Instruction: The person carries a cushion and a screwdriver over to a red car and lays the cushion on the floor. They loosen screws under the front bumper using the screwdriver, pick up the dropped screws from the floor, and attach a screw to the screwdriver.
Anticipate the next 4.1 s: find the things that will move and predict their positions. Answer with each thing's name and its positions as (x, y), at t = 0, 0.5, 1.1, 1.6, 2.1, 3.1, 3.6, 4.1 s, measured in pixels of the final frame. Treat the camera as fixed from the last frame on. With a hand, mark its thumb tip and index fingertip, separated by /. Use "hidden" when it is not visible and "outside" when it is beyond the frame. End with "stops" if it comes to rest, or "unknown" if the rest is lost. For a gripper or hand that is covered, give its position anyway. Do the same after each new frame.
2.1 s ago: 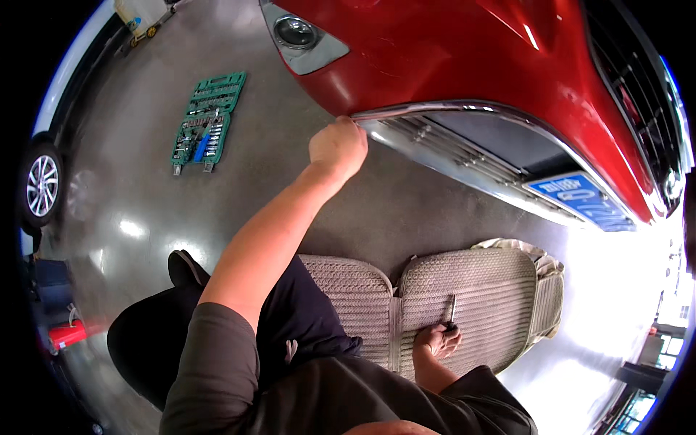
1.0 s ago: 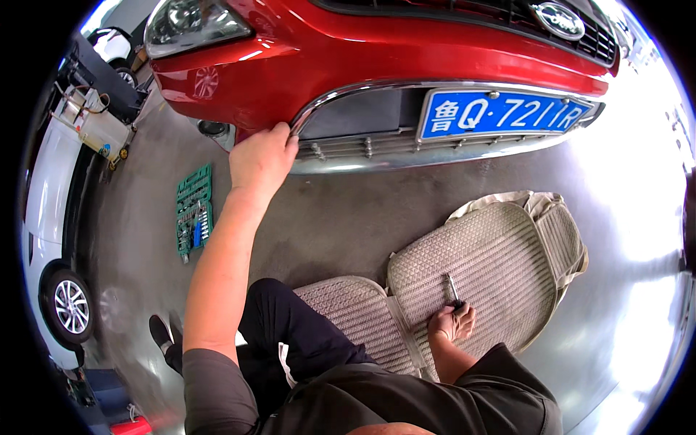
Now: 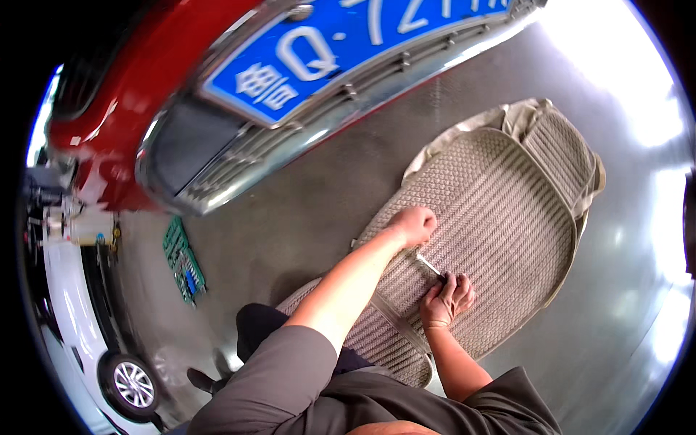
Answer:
black-handled screwdriver: (434, 271) (366, 226) (287, 174) (290, 142) (271, 161) (350, 127) stops
left hand: (440, 223)/(434, 230) (439, 216)/(431, 229) (438, 220)/(425, 228) (434, 218)/(423, 229) (321, 194)/(312, 170) (344, 165)/(327, 126) (342, 162)/(329, 127) (337, 166)/(327, 128)
right hand: (442, 289)/(455, 276) (365, 306)/(362, 291) (283, 182)/(280, 180) (286, 154)/(284, 150) (259, 158)/(257, 146) (344, 111)/(338, 97) (346, 109)/(343, 98) (344, 109)/(344, 98)

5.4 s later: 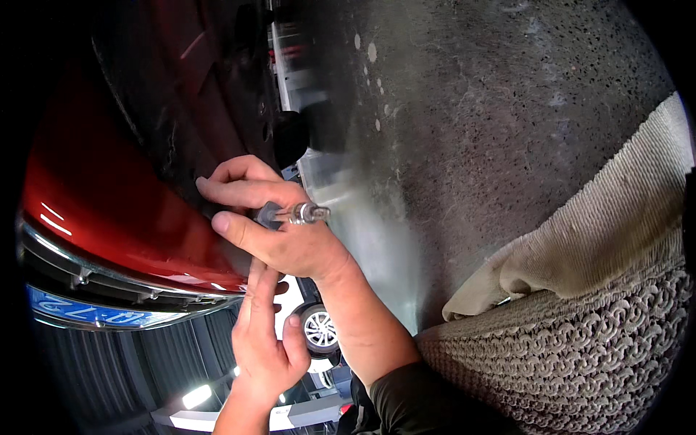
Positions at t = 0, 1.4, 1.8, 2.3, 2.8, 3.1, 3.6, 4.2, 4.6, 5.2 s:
black-handled screwdriver: (287, 215) (295, 242) (292, 239) (288, 235) (310, 244) (318, 234) (293, 234) hidden hidden hidden
black plastic splash shield: (201, 98) (201, 98) (201, 98) (201, 98) (201, 98) (201, 98) (201, 98) (201, 98) (201, 98) (195, 23)
left hand: (287, 316)/(266, 261) (277, 332)/(278, 300) (277, 327)/(281, 294) (276, 329)/(279, 296) (274, 334)/(277, 302) (276, 334)/(278, 303) (278, 339)/(279, 308) (249, 432)/(242, 409) (194, 433)/(180, 417) (156, 380)/(130, 346)
right hand: (221, 224)/(206, 188) (279, 251)/(270, 243) (276, 249)/(266, 244) (282, 256)/(278, 231) (302, 258)/(305, 244) (301, 250)/(306, 239) (280, 247)/(278, 232) unknown

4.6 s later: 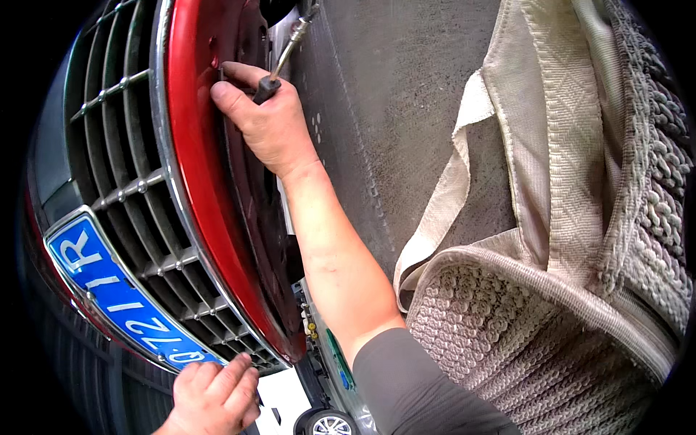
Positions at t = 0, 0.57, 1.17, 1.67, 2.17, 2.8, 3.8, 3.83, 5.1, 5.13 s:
black-handled screwdriver: (280, 65) (278, 59) (254, 26) (276, 22) (275, 31) (256, 55) (266, 84) (265, 85) (260, 95) (260, 100)
black plastic splash shield: (254, 196) (264, 186) (252, 151) (260, 154) (260, 166) (259, 187) (256, 213) (256, 213) (257, 223) (257, 228)
left hand: (249, 398)/(252, 374) (262, 336)/(271, 309) (244, 280)/(264, 240) (240, 252)/(255, 214) (253, 252)/(226, 228) (239, 231)/(216, 222) (253, 43)/(229, 36) (258, 44)/(232, 37) (230, 85)/(211, 63) (228, 90)/(210, 69)
right hand: (221, 88)/(233, 70) (233, 85)/(239, 68) (230, 71)/(233, 29) (243, 62)/(243, 26) (244, 69)/(256, 28) (228, 82)/(259, 39) (226, 110)/(264, 70) (227, 108)/(265, 68) (223, 115)/(230, 105) (222, 116)/(230, 104)

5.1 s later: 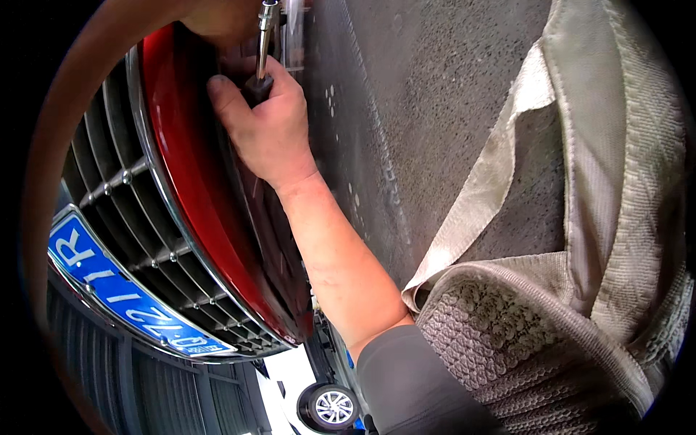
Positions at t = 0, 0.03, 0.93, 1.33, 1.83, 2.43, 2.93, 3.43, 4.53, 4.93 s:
black-handled screwdriver: (262, 61) (261, 67) (298, 186) (299, 190) (300, 203) (301, 201) (309, 177) (409, 156) stops
black plastic splash shield: (259, 207) (259, 212) (288, 271) (289, 268) (265, 156) (262, 150) (259, 143) (263, 165) (258, 156) (246, 117)
left hand: (225, 50)/(204, 29) (222, 57)/(203, 36) (290, 333)/(284, 311) (299, 314)/(286, 290) (288, 303)/(285, 278) (297, 303)/(297, 277) (285, 314)/(282, 291) (283, 317)/(277, 293) (284, 319)/(289, 290) (280, 235)/(269, 215)
right hand: (219, 86)/(228, 75) (218, 87)/(227, 73) (260, 191)/(263, 182) (262, 191)/(273, 198) (257, 197)/(265, 190) (255, 199)/(259, 191) (263, 194)/(274, 183) (329, 199)/(329, 181) (260, 193)/(253, 206) (271, 192)/(267, 217)

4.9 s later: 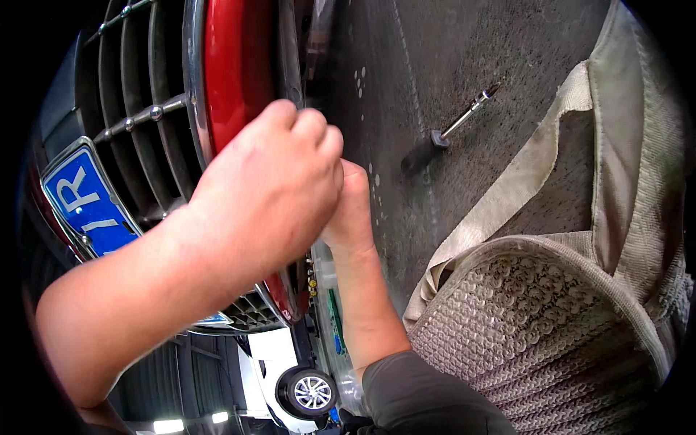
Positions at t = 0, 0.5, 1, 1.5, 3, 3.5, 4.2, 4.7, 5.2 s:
black plastic splash shield: (294, 76) (302, 220) (320, 13) (327, 8) (320, 23) (306, 248) (305, 264) (301, 294) (307, 296)
left hand: (311, 196)/(303, 175) (303, 144)/(259, 127) (302, 134)/(276, 121) (311, 139)/(286, 128) (287, 131)/(280, 128) (272, 142)/(256, 128) (308, 212)/(288, 209) (300, 239)/(290, 231) (306, 228)/(309, 222)
right hand: (305, 154)/(295, 180) (316, 150)/(298, 178) (325, 138)/(299, 165) (319, 144)/(298, 161) (270, 74)/(261, 75) (296, 191)/(284, 192) (301, 212)/(301, 197) (299, 263)/(304, 264) (311, 257)/(313, 268)

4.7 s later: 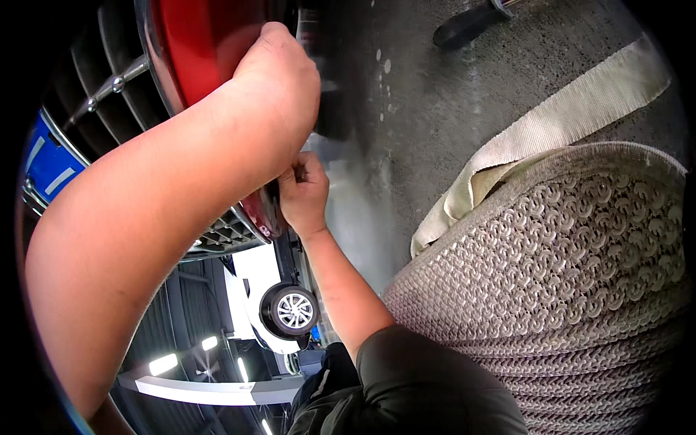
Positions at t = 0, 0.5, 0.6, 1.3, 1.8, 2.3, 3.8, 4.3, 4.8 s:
black plastic splash shield: (277, 201) (284, 204) (285, 204) (290, 9) (295, 5) (294, 1) (291, 63) stops
left hand: (277, 124)/(264, 114) (286, 108)/(291, 101) (284, 122)/(296, 99) (288, 112)/(290, 109) (285, 123)/(295, 105) (282, 106)/(291, 97) (296, 174)/(293, 161) (294, 168)/(296, 156) (291, 169)/(294, 158)
right hand: (277, 163)/(283, 164) (292, 154)/(294, 169) (293, 156)/(293, 171) (286, 182)/(274, 176) (302, 143)/(294, 172) (289, 143)/(287, 168) (273, 168)/(267, 146) (275, 173)/(276, 153) (280, 172)/(275, 164)

